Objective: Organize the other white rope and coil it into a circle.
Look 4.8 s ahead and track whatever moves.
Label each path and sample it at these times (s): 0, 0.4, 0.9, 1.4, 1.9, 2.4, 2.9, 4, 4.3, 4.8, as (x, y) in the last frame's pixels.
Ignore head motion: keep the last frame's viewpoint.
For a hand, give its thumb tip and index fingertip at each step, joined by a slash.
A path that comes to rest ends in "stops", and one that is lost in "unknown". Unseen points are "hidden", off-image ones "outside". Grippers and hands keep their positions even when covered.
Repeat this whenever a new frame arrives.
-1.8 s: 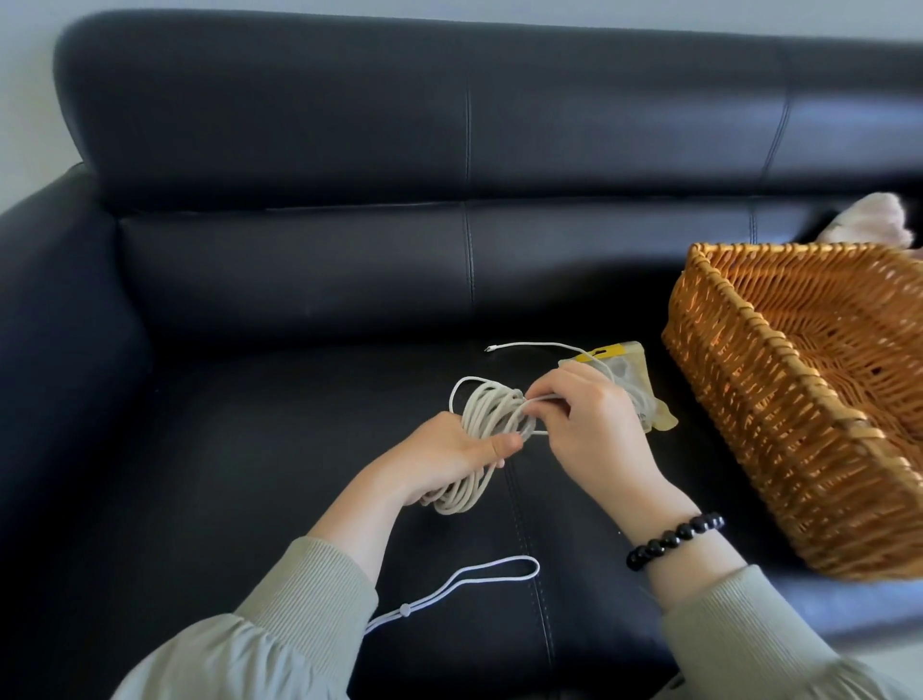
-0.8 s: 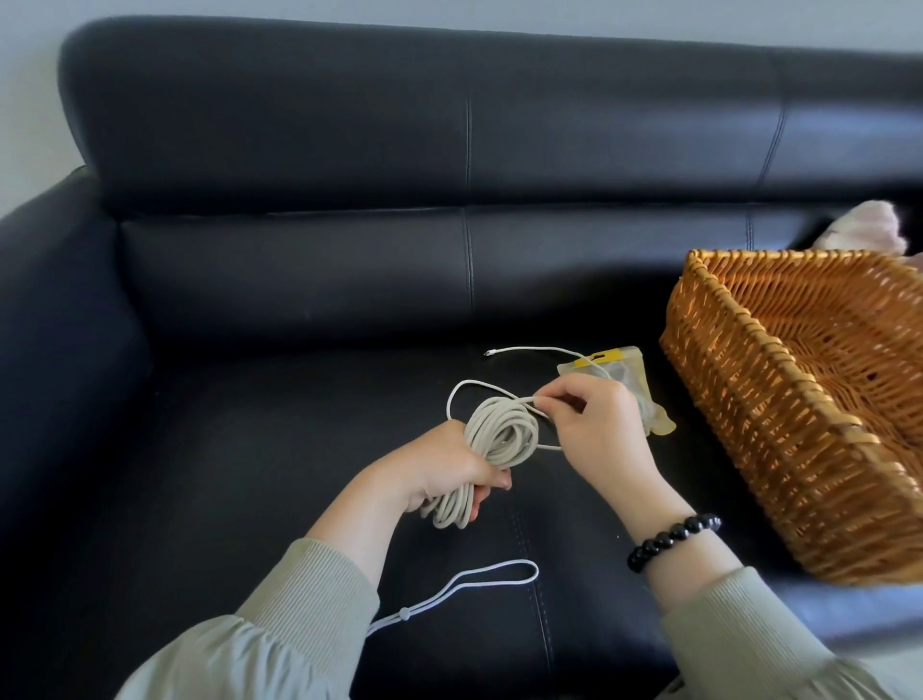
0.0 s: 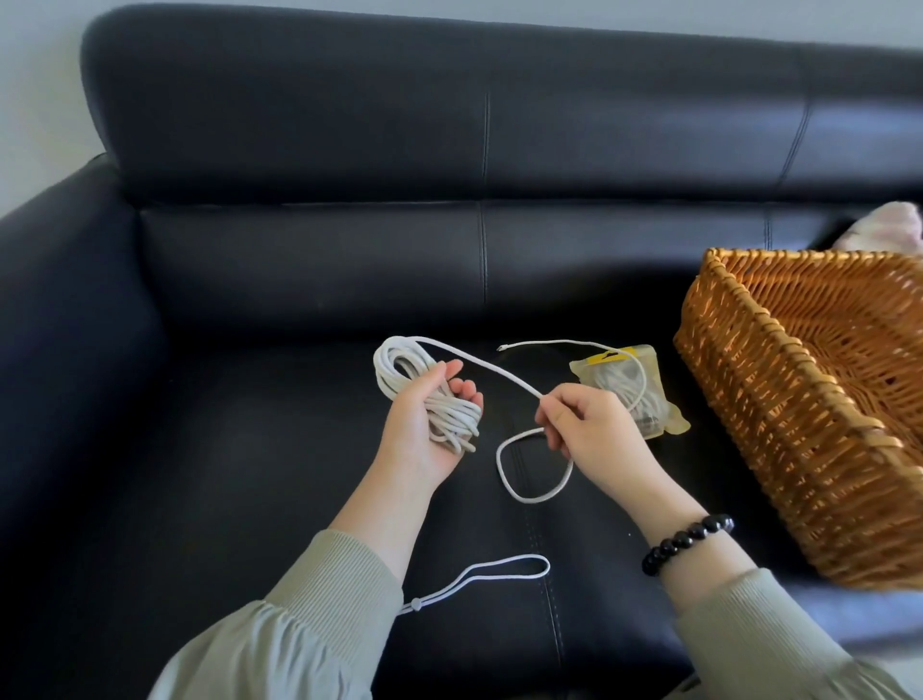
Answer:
long white cable: (433, 397) (428, 395) (422, 382) (445, 374) (464, 392) (480, 415) (510, 444) (489, 414) (465, 394) (445, 396)
left hand: (453, 365)/(467, 365) (438, 363)/(458, 353) (455, 364)/(456, 374) (466, 370)/(463, 386) (473, 400)/(469, 402) (514, 403)/(496, 434) (546, 478)/(512, 473) (520, 432)/(513, 442) (497, 386)/(504, 394) (464, 371)/(477, 360)
right hand: (545, 397)/(539, 427) (520, 419)/(525, 449) (482, 446)/(505, 469) (495, 449)/(507, 467) (515, 439)/(513, 449) (549, 408)/(548, 417) (546, 386)/(550, 408) (564, 378)/(560, 407) (552, 389)/(541, 414) (517, 411)/(525, 422)

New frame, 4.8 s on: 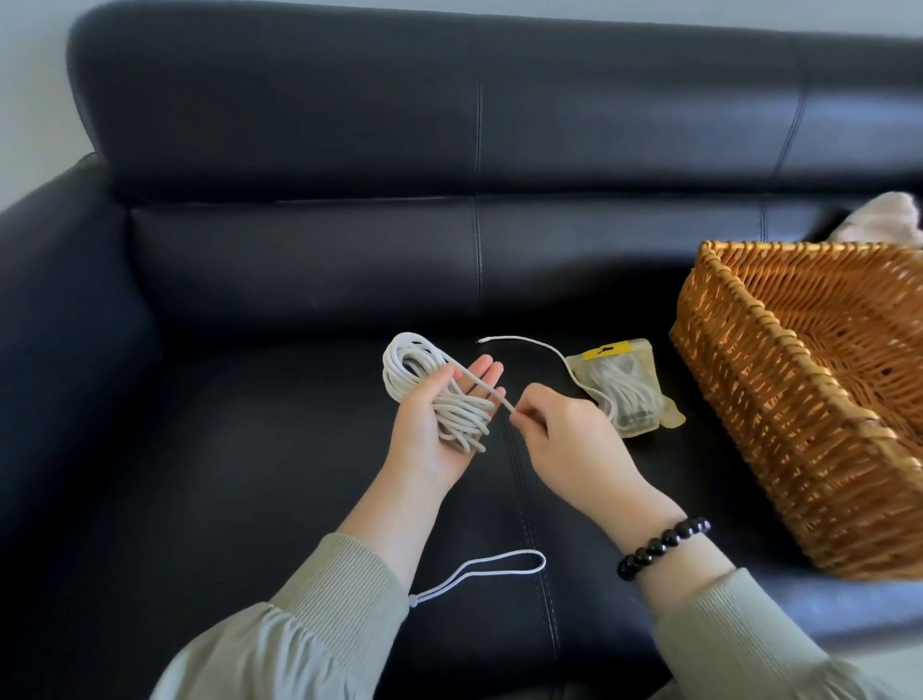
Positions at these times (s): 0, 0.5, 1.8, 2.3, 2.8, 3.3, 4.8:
long white cable: (438, 393) (435, 407) (446, 384) (487, 436) (510, 453) (503, 446) (438, 385)
left hand: (457, 368)/(470, 356) (453, 384)/(454, 375) (459, 392)/(455, 396) (534, 410)/(512, 459) (555, 486)/(533, 474) (516, 477)/(507, 474) (457, 359)/(475, 356)
right hand: (511, 406)/(519, 418) (486, 432)/(497, 445) (509, 443)/(510, 451) (548, 400)/(555, 407) (534, 391)/(539, 407) (547, 387)/(553, 400) (525, 398)/(528, 407)

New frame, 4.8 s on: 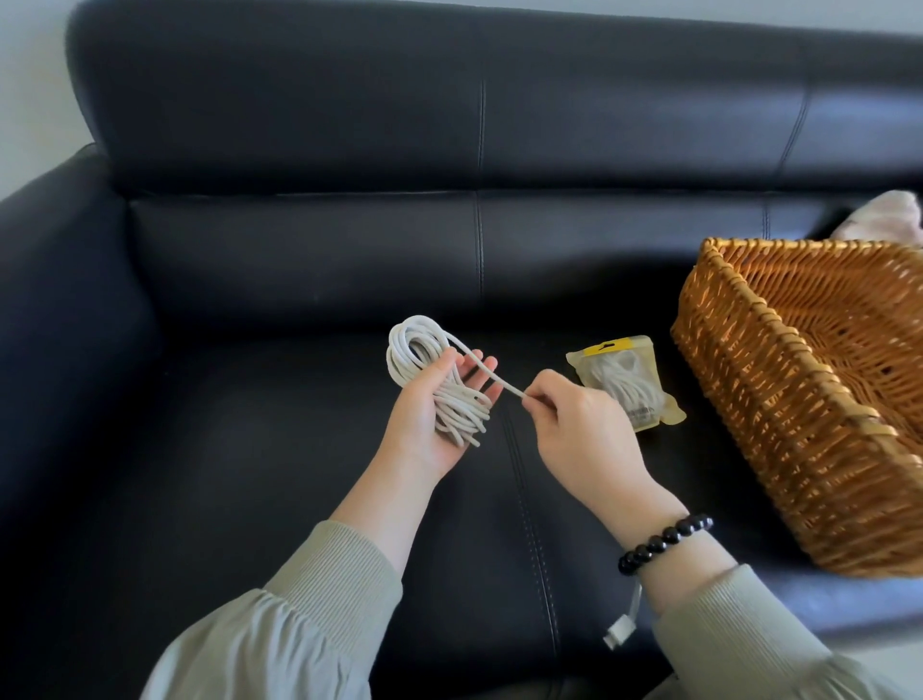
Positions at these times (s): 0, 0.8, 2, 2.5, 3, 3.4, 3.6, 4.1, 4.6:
long white cable: (440, 380) (431, 383) (467, 399) (492, 448) (516, 455) (491, 424) (479, 414) (478, 409) (479, 404)
left hand: (459, 353)/(477, 351) (452, 359)/(461, 370) (480, 408)/(478, 392) (535, 409)/(523, 458) (534, 492)/(524, 481) (517, 452)/(514, 462) (521, 431)/(526, 436) (513, 411)/(521, 410) (509, 400)/(513, 405)
right hand: (527, 393)/(530, 402) (500, 425)/(501, 431) (507, 440)/(543, 441) (551, 391)/(573, 402) (546, 394)/(566, 413) (580, 375)/(575, 382) (573, 375)/(565, 377) (541, 385)/(547, 394) (533, 407)/(528, 415)

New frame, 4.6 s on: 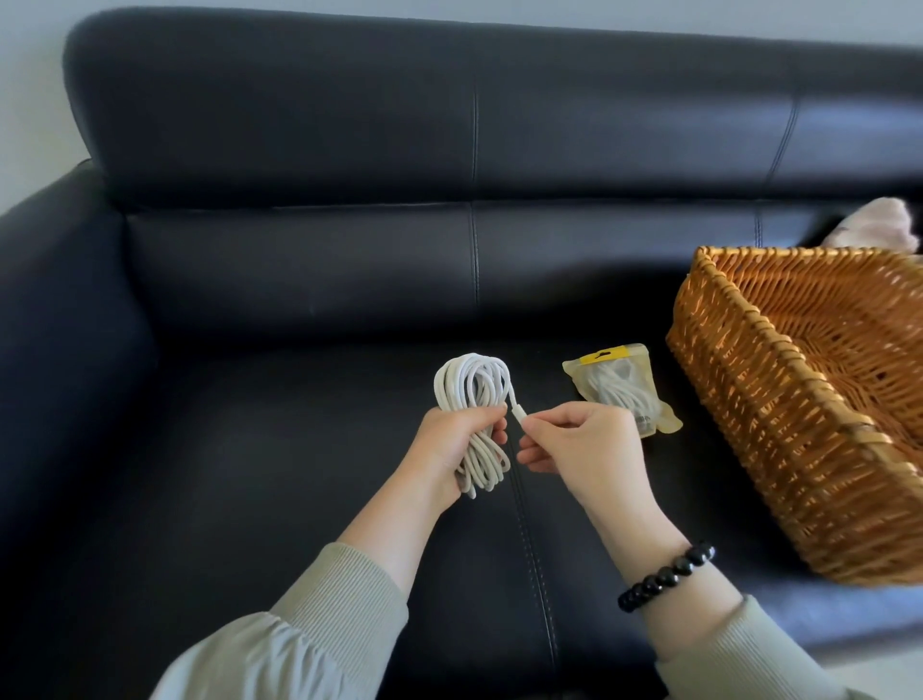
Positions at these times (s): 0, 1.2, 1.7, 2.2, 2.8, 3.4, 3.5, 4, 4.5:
long white cable: (475, 416) (475, 412) (498, 429) (522, 463) (517, 479) (531, 500) (529, 503) (530, 470) (532, 461)
left hand: (505, 411)/(509, 416) (506, 405)/(503, 407) (533, 438)/(534, 432) (543, 501)/(553, 493) (539, 506)/(549, 504) (585, 520)/(602, 532) (576, 546)/(574, 537) (536, 507)/(532, 501) (538, 500)/(531, 487)
right hand: (529, 418)/(523, 426) (508, 429)/(495, 441) (559, 371)/(543, 361) (523, 394)/(506, 403) (521, 390)/(530, 425) (532, 392)/(552, 431) (531, 396)/(552, 435) (536, 394)/(539, 425) (530, 413)/(549, 435)

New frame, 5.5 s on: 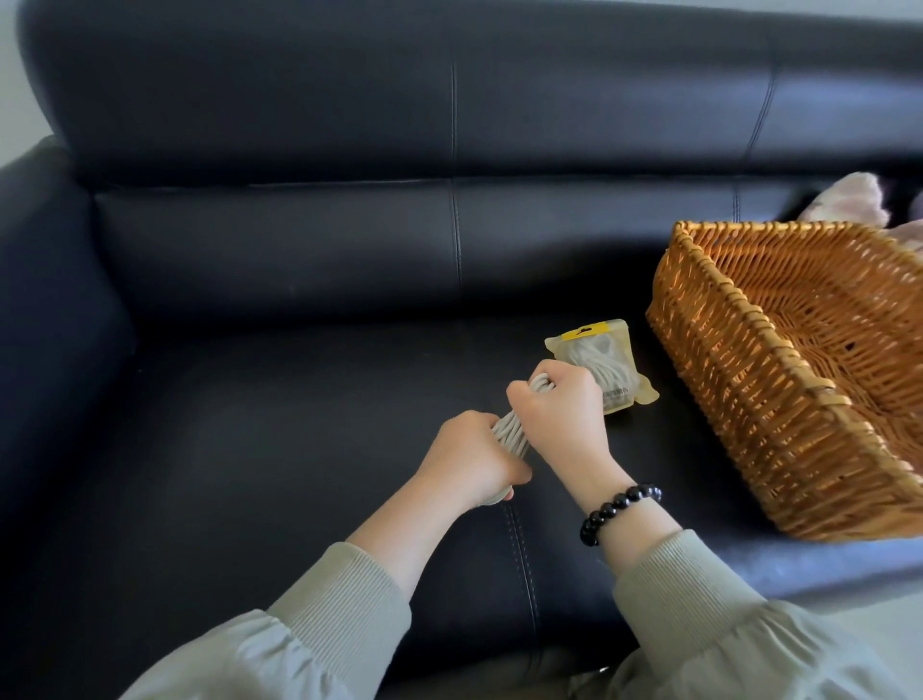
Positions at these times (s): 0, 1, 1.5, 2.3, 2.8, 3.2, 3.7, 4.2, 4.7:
long white cable: (512, 433) (520, 495) (597, 580) outside outside outside outside outside outside
left hand: (517, 469)/(513, 455) (515, 520)/(520, 523) (595, 616)/(592, 614) outside outside outside outside outside outside
right hand: (520, 385)/(534, 401) (529, 440)/(533, 454) (640, 518)/(634, 571) (572, 689)/outside outside unknown

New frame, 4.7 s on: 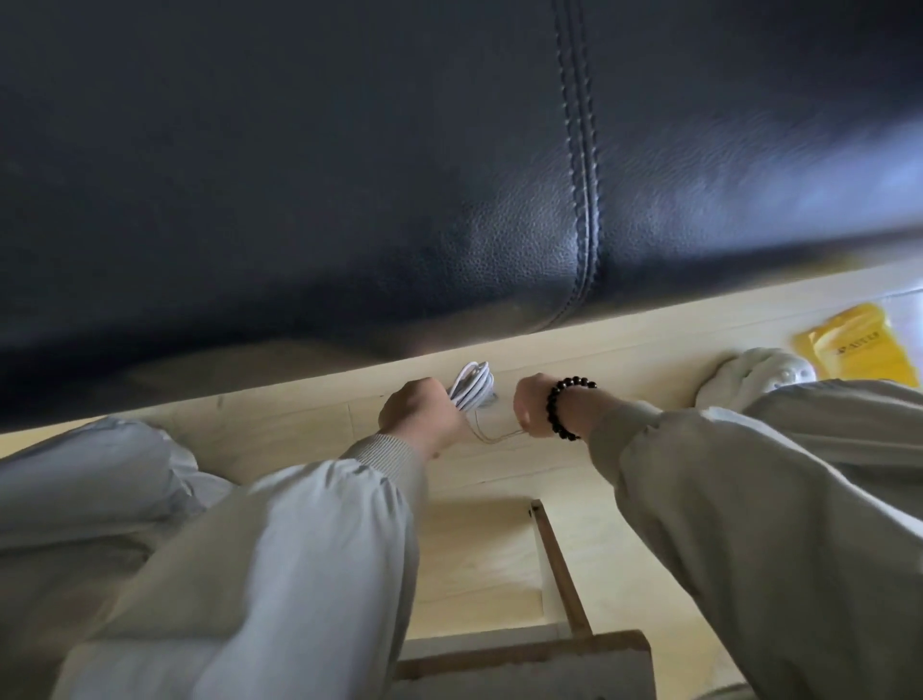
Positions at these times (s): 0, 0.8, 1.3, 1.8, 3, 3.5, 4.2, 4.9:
long white cable: (469, 390) (505, 390) (534, 350) outside hidden hidden hidden hidden
short white lanyard loop: (503, 436) (566, 394) (687, 342) outside hidden hidden hidden hidden
left hand: (447, 419)/(448, 421) (480, 439)/(484, 432) (493, 424)/(497, 414) (384, 118)/(399, 98) unknown
right hand: (528, 420)/(532, 426) (572, 393)/(622, 417) (733, 310)/(691, 389) outside unknown

